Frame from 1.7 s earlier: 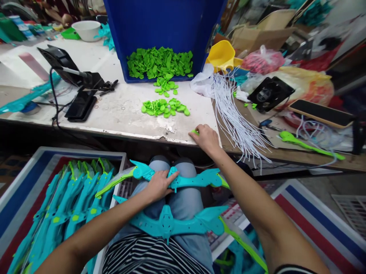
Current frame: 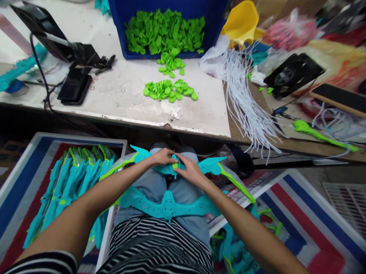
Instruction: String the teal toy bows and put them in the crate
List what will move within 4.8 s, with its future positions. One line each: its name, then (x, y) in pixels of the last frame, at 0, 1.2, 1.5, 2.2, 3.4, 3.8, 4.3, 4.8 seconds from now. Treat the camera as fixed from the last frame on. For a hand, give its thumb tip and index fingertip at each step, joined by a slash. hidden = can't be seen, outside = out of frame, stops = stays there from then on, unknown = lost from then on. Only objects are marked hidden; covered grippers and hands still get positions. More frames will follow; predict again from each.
teal toy bow with green tips: (168, 205) (173, 196) (173, 194) (170, 196) (171, 192) (173, 195) (175, 193) (177, 200)
small green plastic cap: hidden (203, 126) (186, 156) (170, 196) (171, 195) (173, 196) hidden hidden
left hand: (179, 162)/(176, 160) (176, 187)/(174, 180) (175, 184)/(173, 187) (177, 192)/(170, 189) (173, 191)/(174, 183) (175, 190)/(175, 182) (175, 212)/(179, 183) (177, 206)/(173, 198)
right hand: (174, 169)/(172, 156) (201, 130)/(200, 123) (186, 162)/(185, 154) (170, 198)/(170, 192) (167, 195)/(168, 176) (173, 186)/(171, 176) (181, 90)/(190, 91) (194, 134)/(196, 127)

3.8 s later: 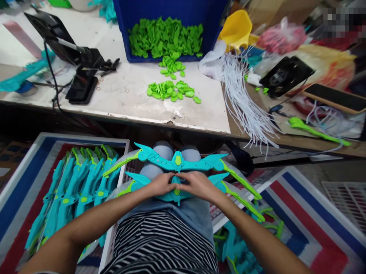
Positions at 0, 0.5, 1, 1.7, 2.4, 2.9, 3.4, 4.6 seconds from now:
teal toy bow with green tips: (177, 190) (179, 189) (181, 194) (178, 198) (175, 197) (176, 189) (169, 188) (162, 188)
small green plastic cap: hidden hidden (200, 126) (180, 200) (176, 201) (182, 189) (175, 189) (197, 200)
left hand: (178, 186)/(178, 179) (178, 208)/(182, 180) (181, 200)/(177, 193) (186, 191)/(175, 192) (177, 195)/(174, 189) (168, 195)/(183, 193) (160, 194)/(178, 196) (234, 218)/(236, 221)
right hand: (177, 181)/(174, 172) (182, 90)/(191, 91) (197, 129)/(198, 124) (178, 201)/(176, 195) (173, 196)/(176, 176) (249, 150)/(245, 149) (249, 148)/(257, 141) (263, 224)/(257, 225)

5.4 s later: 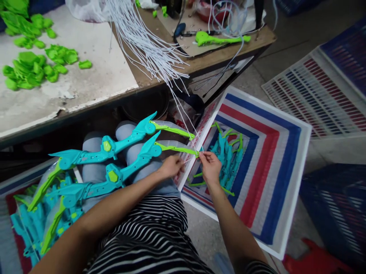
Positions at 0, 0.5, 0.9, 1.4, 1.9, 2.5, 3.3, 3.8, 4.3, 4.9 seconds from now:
teal toy bow with green tips: (108, 148) (108, 148) (108, 148) (108, 148) (108, 146) (108, 146) (117, 145) (106, 145) (100, 147) (84, 152)
teal toy bow with green tips: (113, 177) (111, 179) (113, 178) (112, 186) stops
white bow string: (186, 158) (140, 193) (79, 221) stops
white bow string: (184, 113) (182, 116) (168, 123) (164, 125) (166, 124) (170, 144) (147, 150) (63, 172) (55, 167) (51, 167)
right hand: (199, 152)/(200, 154) (200, 161)/(201, 163) (200, 138)/(200, 137) (194, 135)/(193, 136) (194, 141)/(189, 141) (190, 143)/(197, 130) (99, 160)/(89, 153) (101, 149)/(97, 145) (97, 150)/(97, 145) (101, 151)/(99, 146)

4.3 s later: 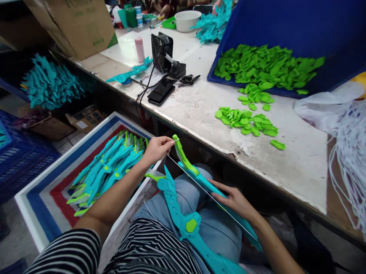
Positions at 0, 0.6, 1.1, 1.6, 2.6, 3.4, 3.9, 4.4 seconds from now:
teal toy bow with green tips: (220, 198) (223, 201) (209, 193) (204, 191) (220, 204) (223, 204) (225, 208) (226, 207)
white bow string: (209, 195) (210, 195) (193, 184) (187, 137) (237, 213) (222, 193) (227, 212) (177, 180)
left hand: (175, 142)/(174, 146) (180, 141)/(175, 137) (176, 146)/(172, 145) (174, 149)/(180, 149) (173, 143)/(174, 144) (174, 144)/(180, 142) (175, 147)/(181, 147) (131, 176)/(132, 178)
right hand: (210, 192)/(205, 180) (211, 195)/(204, 182) (173, 144)/(172, 144) (211, 103)/(213, 111) (175, 142)/(172, 142) (175, 142)/(174, 142) (181, 147)/(177, 148) (160, 168)/(155, 165)

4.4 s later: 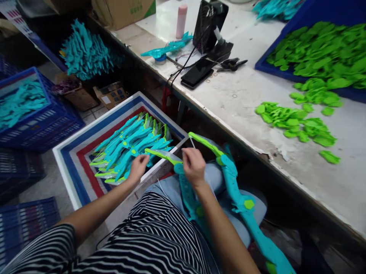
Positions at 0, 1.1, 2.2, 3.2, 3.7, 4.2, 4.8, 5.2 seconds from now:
teal toy bow with green tips: (197, 212) (197, 221) (197, 229) (199, 227) (201, 230) (203, 233) (201, 238) (200, 240)
white bow string: (161, 186) (179, 215) (182, 218) (201, 232) (206, 232) (209, 235) (195, 238) (193, 240)
left hand: (152, 154)/(152, 157) (172, 150)/(172, 152) (180, 148)/(174, 145) (185, 136)/(180, 138) (190, 142)/(184, 144) (186, 145)/(188, 149) (178, 155)/(183, 160) (177, 154)/(180, 157)
right hand: (183, 153)/(179, 148) (175, 174)/(175, 163) (175, 146)/(174, 148) (184, 148)/(182, 151) (188, 145)/(183, 138) (188, 146)/(182, 146) (183, 155)/(179, 157) (183, 157)/(179, 158)

